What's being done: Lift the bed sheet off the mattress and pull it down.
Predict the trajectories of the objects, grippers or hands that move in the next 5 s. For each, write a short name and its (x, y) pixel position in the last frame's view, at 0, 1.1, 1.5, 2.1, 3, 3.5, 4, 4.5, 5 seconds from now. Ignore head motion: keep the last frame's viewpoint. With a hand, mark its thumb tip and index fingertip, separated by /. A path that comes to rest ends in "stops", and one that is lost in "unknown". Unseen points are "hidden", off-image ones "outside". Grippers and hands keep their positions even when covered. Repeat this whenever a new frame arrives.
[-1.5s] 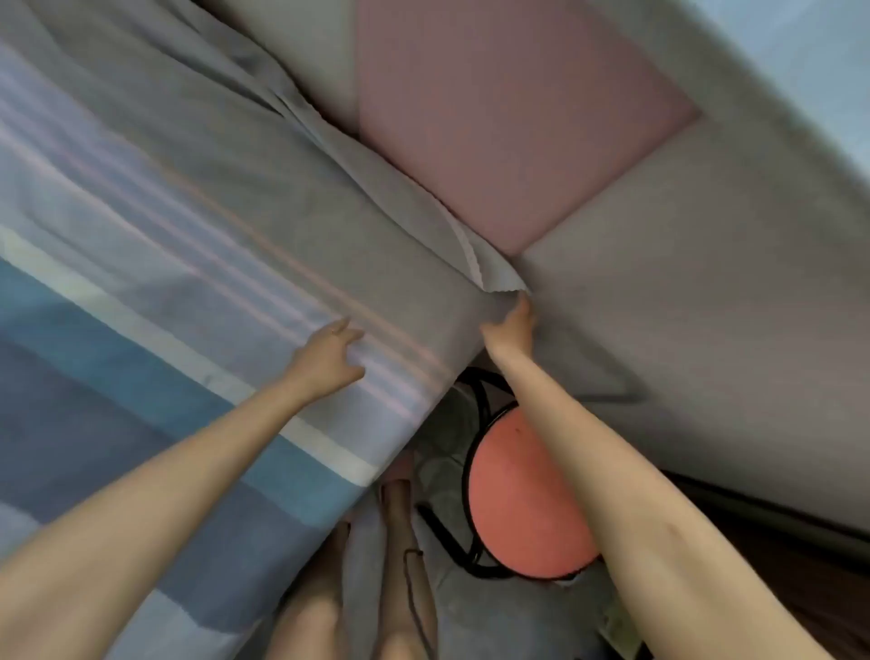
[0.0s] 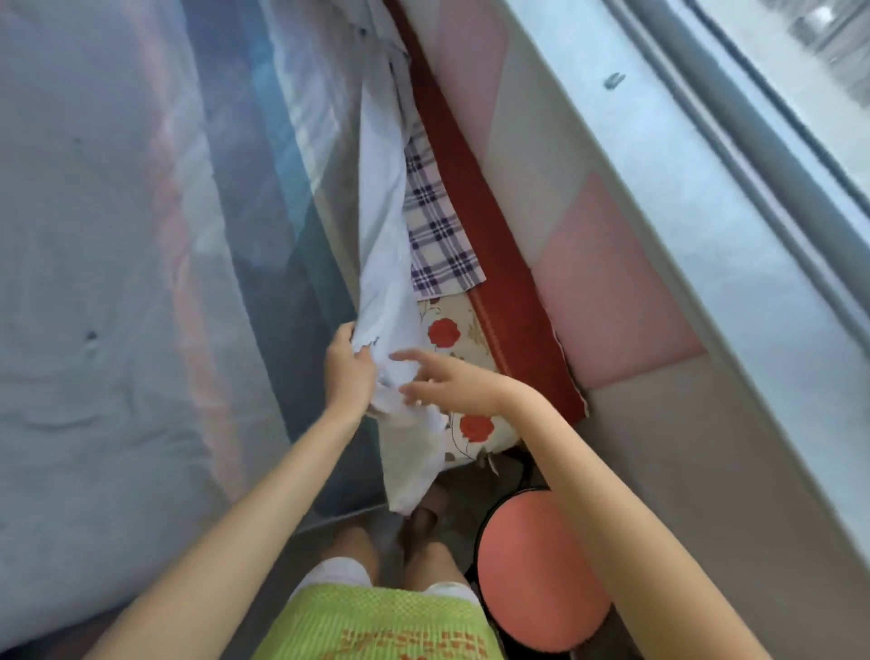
grey striped bed sheet: (204, 272) outside (80, 288) (187, 276) outside outside outside outside outside
left hand: (359, 341)/(368, 325) (427, 398)/(400, 366) (428, 362)/(445, 369) (514, 387)/(534, 385) (97, 434)/(102, 442) outside outside outside outside
right hand: (401, 384)/(388, 356) (406, 247)/(407, 227) (494, 235)/(496, 216) (558, 222)/(559, 232) (159, 252)/(168, 263) outside outside outside outside

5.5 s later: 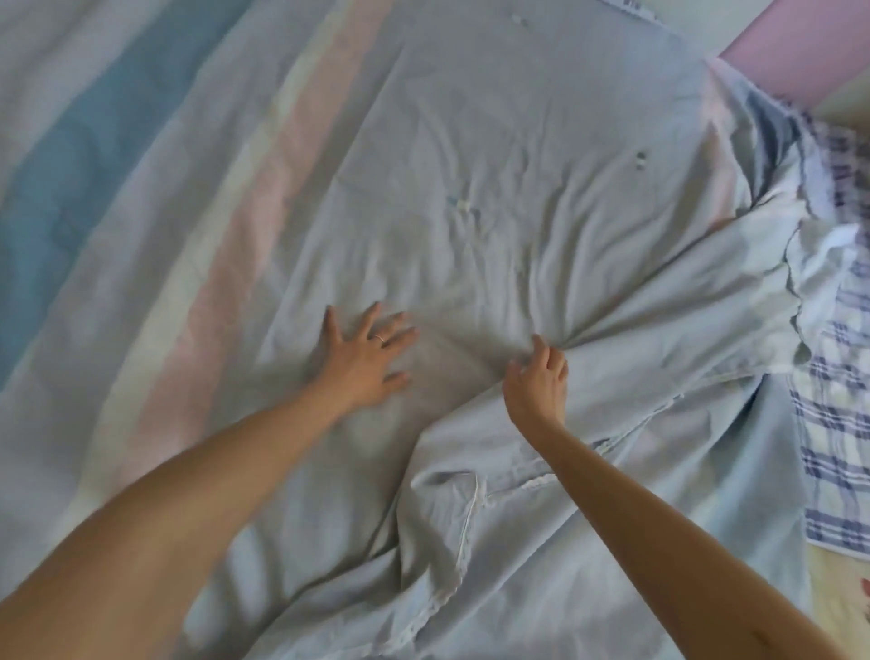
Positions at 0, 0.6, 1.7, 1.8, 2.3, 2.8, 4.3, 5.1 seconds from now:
grey striped bed sheet: (449, 313) (449, 313) (82, 380) (76, 384) (33, 389) outside (427, 394) (348, 372)
left hand: (409, 375)/(415, 329) outside outside outside outside outside outside outside
right hand: (515, 365)/(539, 338) outside outside outside outside outside (422, 568)/(458, 492) outside

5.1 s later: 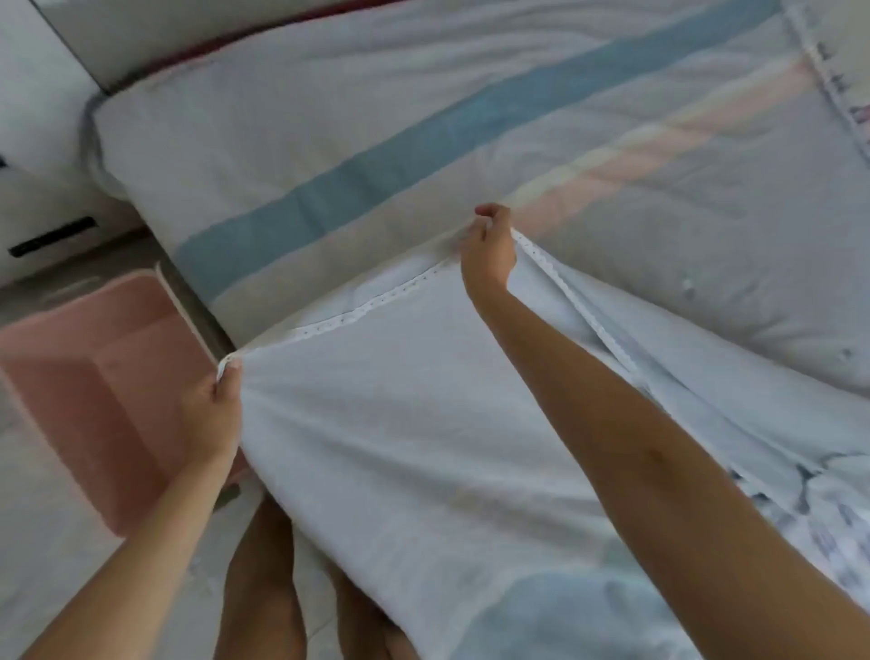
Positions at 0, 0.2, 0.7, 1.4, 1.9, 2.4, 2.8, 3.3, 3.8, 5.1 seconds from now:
grey striped bed sheet: (544, 327) (463, 241) (358, 210) (372, 209) (362, 164) (338, 162) (325, 158) (335, 159) (357, 167) (356, 186)
left hand: (238, 355)/(233, 401) (160, 278)/(170, 320) (91, 181)/(104, 216) (155, 138)/(154, 130) (108, 98)/(117, 112) (119, 102)/(117, 115) (117, 101)/(116, 112) (120, 123)/(107, 104) (120, 81)/(130, 107) (130, 82)/(133, 101)
right hand: (485, 232)/(476, 215) (413, 122)/(404, 113) (277, 77)/(278, 40) (382, 115)/(384, 80) (354, 21)/(354, 13) (294, 59)/(297, 41) (221, 43)/(285, 37) (364, 66)/(375, 39) (396, 53)/(391, 51) (319, 40)/(353, 32)

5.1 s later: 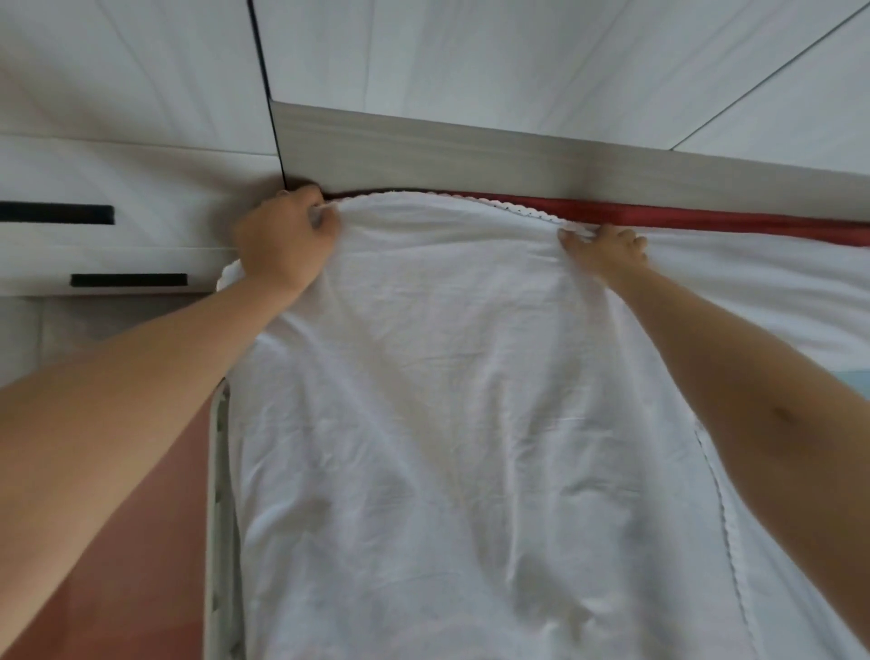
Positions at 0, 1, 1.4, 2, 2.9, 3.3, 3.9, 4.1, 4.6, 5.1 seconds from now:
grey striped bed sheet: (530, 435) (545, 435) (546, 514) (487, 616) outside outside outside outside outside outside
left hand: (323, 201)/(313, 221) (321, 211)/(313, 218) (266, 271)/(236, 253) (266, 574)/(305, 583) outside outside outside outside outside outside
right hand: (566, 231)/(604, 231) (534, 228)/(601, 195) (375, 419)/(433, 355) (307, 562)/(393, 447) outside outside outside outside outside outside

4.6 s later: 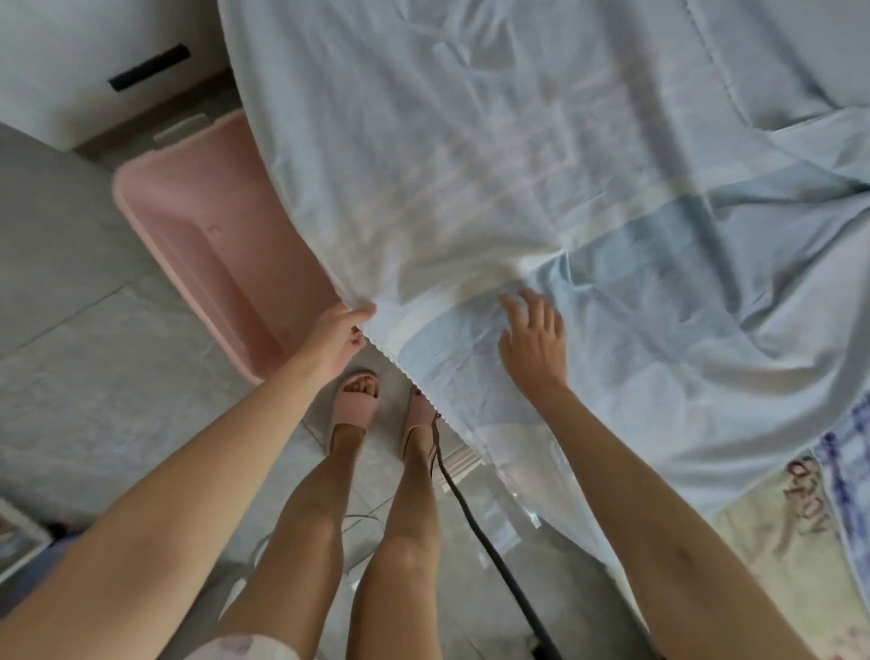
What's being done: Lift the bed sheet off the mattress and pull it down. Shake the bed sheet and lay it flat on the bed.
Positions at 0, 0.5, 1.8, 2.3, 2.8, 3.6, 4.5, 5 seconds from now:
grey striped bed sheet: (571, 211) (589, 281) outside outside hidden outside hidden hidden
left hand: (382, 310)/(374, 303) (392, 351)/(380, 332) (481, 312)/(467, 262) (662, 225)/(679, 158) outside outside outside outside
right hand: (511, 342)/(508, 304) (501, 450)/(467, 484) outside unknown

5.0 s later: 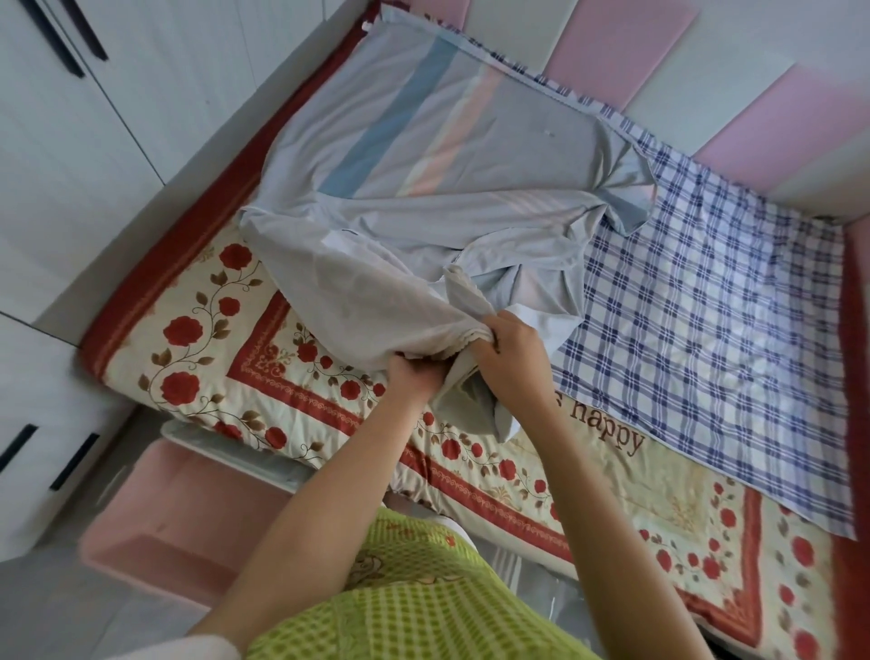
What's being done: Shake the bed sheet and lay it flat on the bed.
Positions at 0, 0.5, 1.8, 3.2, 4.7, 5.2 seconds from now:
grey striped bed sheet: (442, 204) (454, 208) (444, 220) (434, 244) outside hidden
left hand: (415, 333)/(447, 324) (366, 350)/(348, 338) (299, 388)/(286, 381) (177, 405)/(182, 383) outside unknown
right hand: (481, 336)/(481, 349) (519, 324)/(524, 344) (488, 364)/(489, 367) (456, 424)/(471, 423) unknown

